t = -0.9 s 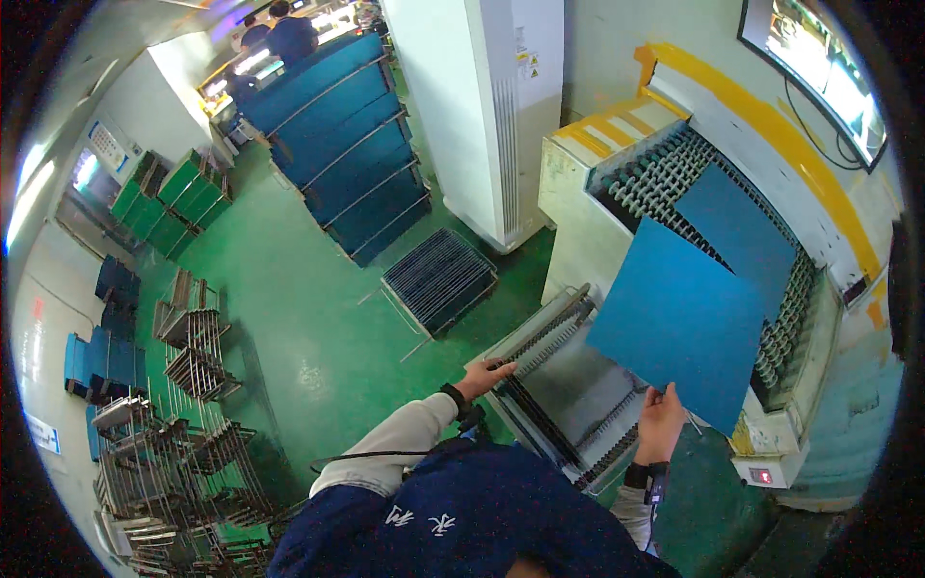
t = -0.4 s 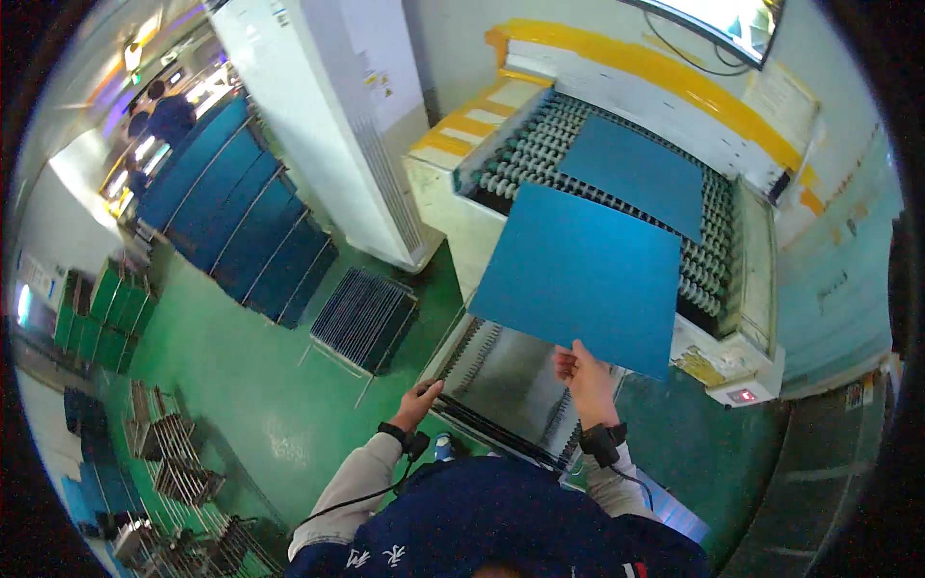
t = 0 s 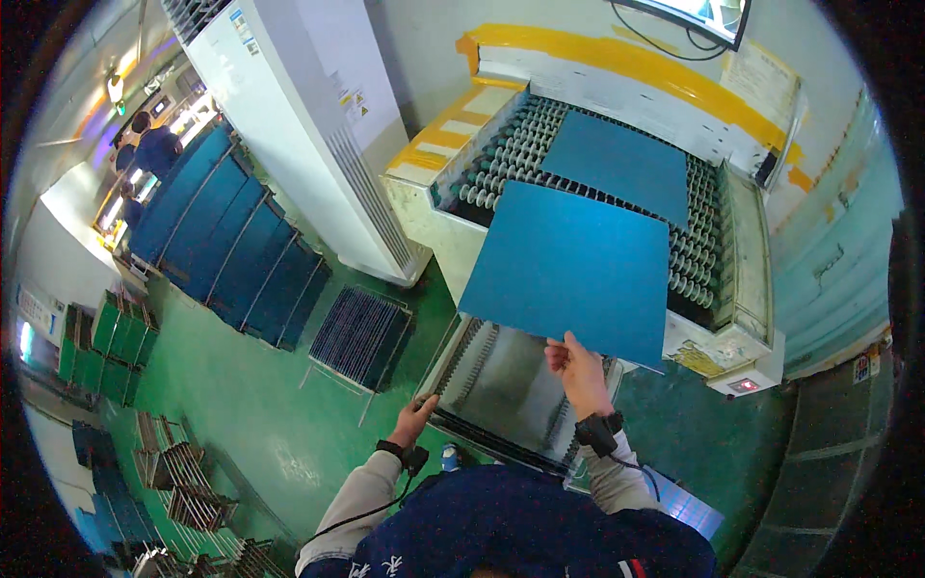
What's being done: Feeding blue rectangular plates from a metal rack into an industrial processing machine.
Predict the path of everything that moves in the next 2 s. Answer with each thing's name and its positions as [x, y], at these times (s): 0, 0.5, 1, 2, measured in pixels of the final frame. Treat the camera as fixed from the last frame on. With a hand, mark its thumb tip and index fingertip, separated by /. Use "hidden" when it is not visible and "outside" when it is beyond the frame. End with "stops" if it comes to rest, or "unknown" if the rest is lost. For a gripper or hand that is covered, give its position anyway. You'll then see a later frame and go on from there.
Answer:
blue rectangular plate: [571, 270] [578, 256] [586, 244] [600, 227]
right hand: [571, 333]/[553, 344] [576, 315]/[560, 324] [583, 297]/[568, 305] [597, 276]/[583, 282]

